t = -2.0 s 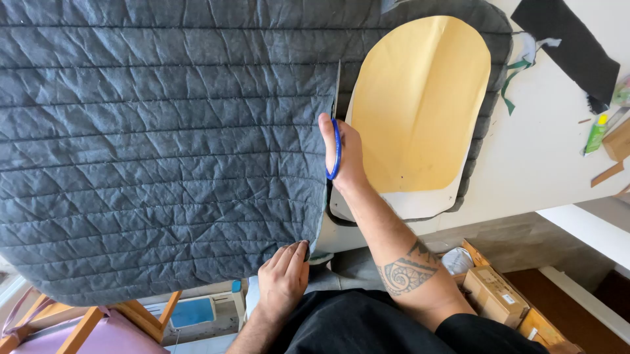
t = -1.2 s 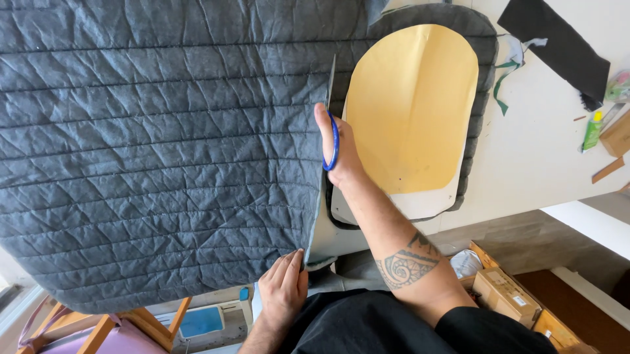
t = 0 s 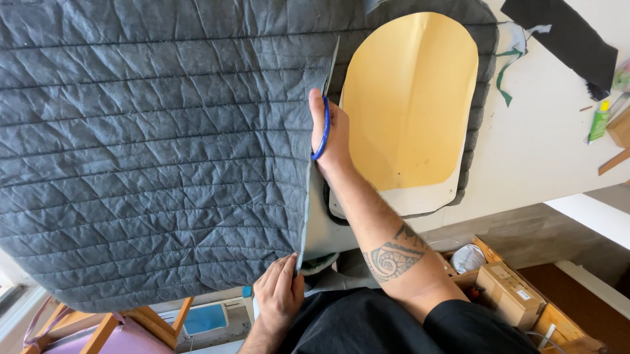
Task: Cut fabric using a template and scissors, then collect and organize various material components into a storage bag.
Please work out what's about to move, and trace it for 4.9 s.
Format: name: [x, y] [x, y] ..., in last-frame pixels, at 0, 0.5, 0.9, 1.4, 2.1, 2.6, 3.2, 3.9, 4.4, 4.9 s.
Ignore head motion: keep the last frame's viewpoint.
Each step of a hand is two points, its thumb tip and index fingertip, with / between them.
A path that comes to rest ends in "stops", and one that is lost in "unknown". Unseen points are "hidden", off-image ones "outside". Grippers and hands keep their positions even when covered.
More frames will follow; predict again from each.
blue-handled scissors: [326, 100] [328, 82] [329, 73] [345, 47] [386, 35] [500, 263] [541, 209] [560, 161] stops
large grey quilted fabric sheet: [157, 152] [162, 147] [162, 144] [165, 141] [157, 131] [184, 150] [212, 219] [252, 287] [253, 267] [253, 267]
rounded grey-green quilted panel with white sheet: [401, 198] [401, 198] [401, 198] [401, 198] [401, 198] [401, 198] [438, 144] [438, 141] [435, 132] [449, 123]
yellow paper template: [408, 102] [408, 102] [408, 102] [408, 102] [408, 102] [408, 102] [428, 122] [436, 127] [438, 118] [460, 111]
left hand: [294, 270]/[295, 256] [297, 273]/[297, 255] [298, 272]/[296, 256] [299, 272]/[296, 256] [273, 263]/[267, 255] [373, 239]/[372, 220] [447, 229]/[438, 204] [410, 266]/[399, 257] [398, 225]/[380, 206] [447, 235]/[460, 220]
right hand: [314, 91]/[332, 122] [321, 69]/[306, 85] [329, 56]/[326, 86] [346, 25]/[346, 62] [408, 19]/[377, 14] [494, 267]/[501, 260] [545, 226]/[561, 208] [561, 186]/[589, 172] [496, 181]/[496, 173] [479, 192]/[480, 194]

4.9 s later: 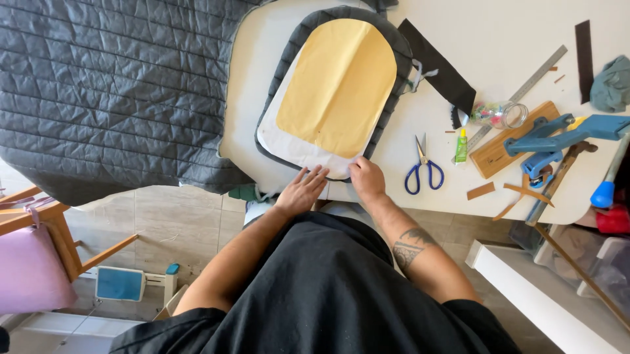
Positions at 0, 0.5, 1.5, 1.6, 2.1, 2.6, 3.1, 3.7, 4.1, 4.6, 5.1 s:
left hand: [314, 192]/[327, 182] [320, 195]/[330, 181] [316, 194]/[323, 183] [299, 187]/[303, 175] [267, 174]/[273, 158] [268, 175]/[275, 156] [297, 162]/[303, 148] stops
right hand: [351, 167]/[351, 169] [348, 167]/[350, 170] [400, 144]/[404, 143] [358, 153]/[362, 151] [251, 136]/[257, 137] [358, 41]/[353, 38] [331, 139]/[331, 142] [308, 139]/[312, 139] [305, 140]/[311, 139] [309, 139]/[310, 138] [326, 126]/[326, 127]

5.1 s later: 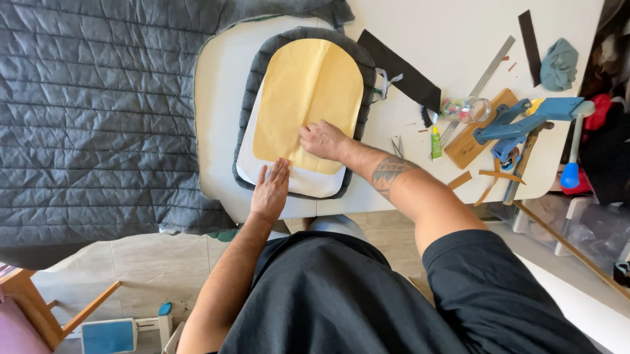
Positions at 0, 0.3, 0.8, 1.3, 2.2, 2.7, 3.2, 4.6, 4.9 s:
rounded grey-green quilted panel with white sheet: [303, 116] [303, 116] [303, 116] [303, 116] [303, 116] [303, 116] [306, 117] [280, 121] [293, 120]
yellow paper template: [308, 104] [308, 104] [308, 104] [308, 104] [304, 68] [421, 33] [444, 68] stops
left hand: [282, 184]/[288, 169] [281, 184]/[287, 169] [283, 183]/[289, 169] [311, 161]/[316, 154] [235, 114]/[245, 120] [327, 206]/[322, 195] [252, 168]/[231, 154] [247, 171]/[238, 166] [341, 205]/[341, 200]
right hand: [307, 142]/[307, 142] [320, 125]/[320, 126] [306, 138]/[309, 136] [409, 151]/[412, 146] [402, 170]/[379, 142] [439, 58]/[446, 53] [373, 155]/[381, 152] [324, 158]/[328, 154] [349, 134]/[333, 139]

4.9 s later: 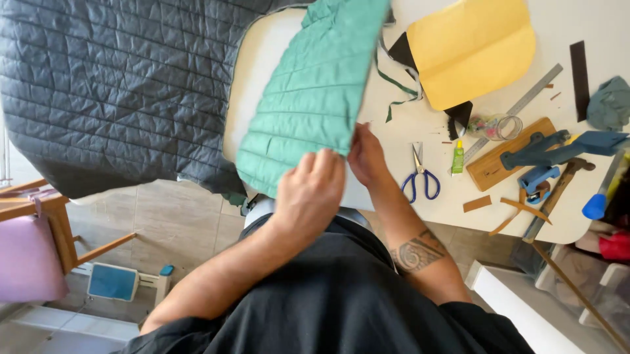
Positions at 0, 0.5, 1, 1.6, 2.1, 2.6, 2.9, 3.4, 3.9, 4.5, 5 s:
blue-handled scissors: [420, 173] [420, 173] [420, 173] [420, 173] [420, 173] [420, 178] [420, 178] [415, 187] [417, 189] [401, 211] [389, 224]
rounded grey-green quilted panel with white sheet: [313, 96] [323, 114] [327, 120] [325, 128] [324, 121] [323, 127] [322, 115] [322, 109] [317, 109] [299, 112] [307, 117]
left hand: [332, 168]/[334, 164] [328, 204]/[326, 202] [254, 157]/[250, 146] [243, 165]/[242, 157] [307, 190]/[315, 181] [330, 195]/[329, 194] [337, 194]/[333, 194] [345, 190]/[343, 195] [243, 158]/[236, 148] [254, 179]/[230, 167] [335, 160]/[332, 130]
right hand: [364, 123]/[349, 125] [371, 159]/[365, 166] [358, 180]/[361, 179] [394, 191]/[395, 189] [410, 194]/[427, 178] [410, 195]/[432, 178] [410, 195]/[432, 179] [408, 199]/[422, 190] [404, 191]/[419, 186] [388, 209]/[396, 209] [377, 224]/[384, 221]

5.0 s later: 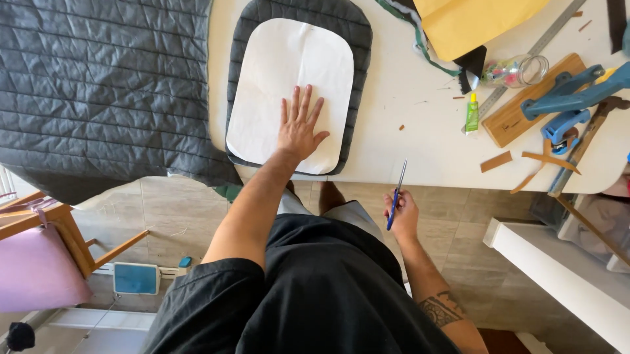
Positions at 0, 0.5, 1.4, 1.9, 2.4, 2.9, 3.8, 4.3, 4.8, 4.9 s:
blue-handled scissors: [397, 194] [409, 213] [385, 252] [389, 237] [382, 222] [373, 218] [377, 165] [374, 141] stops
rounded grey-green quilted panel with white sheet: [295, 87] [303, 108] [302, 124] [307, 125] [309, 121] [307, 126] [305, 124] [307, 123] [307, 127] [311, 124]
left hand: [330, 131]/[323, 97] [328, 206]/[322, 200] [325, 187]/[315, 187] [333, 190]/[320, 188] [329, 194]/[317, 190] [349, 211]/[345, 203] [361, 153]/[357, 158] [359, 145]/[358, 139] [373, 95]/[379, 97] [375, 97]/[378, 98]
right hand: [384, 195]/[392, 191] [397, 212]/[401, 210] [375, 250]/[379, 245] [377, 240]/[382, 232] [371, 224]/[375, 218] [361, 220]/[364, 215] [371, 160]/[361, 163] [369, 133]/[362, 148] [367, 136]/[363, 150] [368, 138]/[363, 151]

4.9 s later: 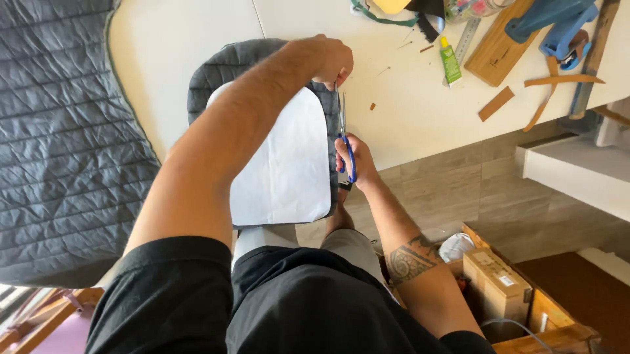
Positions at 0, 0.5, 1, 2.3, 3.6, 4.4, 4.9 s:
blue-handled scissors: [345, 138] [341, 124] [333, 119] [347, 111] [349, 88] [349, 92] [351, 96]
rounded grey-green quilted panel with white sheet: [276, 138] [271, 133] [272, 128] [267, 116] [259, 123] [258, 126] [255, 129]
left hand: [328, 88]/[332, 88] [319, 80]/[328, 77] [316, 71]/[326, 68] [339, 154]/[338, 159] [332, 164]/[331, 172] [329, 169]/[328, 176] [326, 171]/[326, 179]
right hand: [335, 139]/[338, 151] [324, 141]/[347, 117] [319, 129]/[337, 120] [336, 111]/[346, 128] [340, 88]/[348, 108] [338, 87]/[342, 110] [339, 97]/[349, 115]

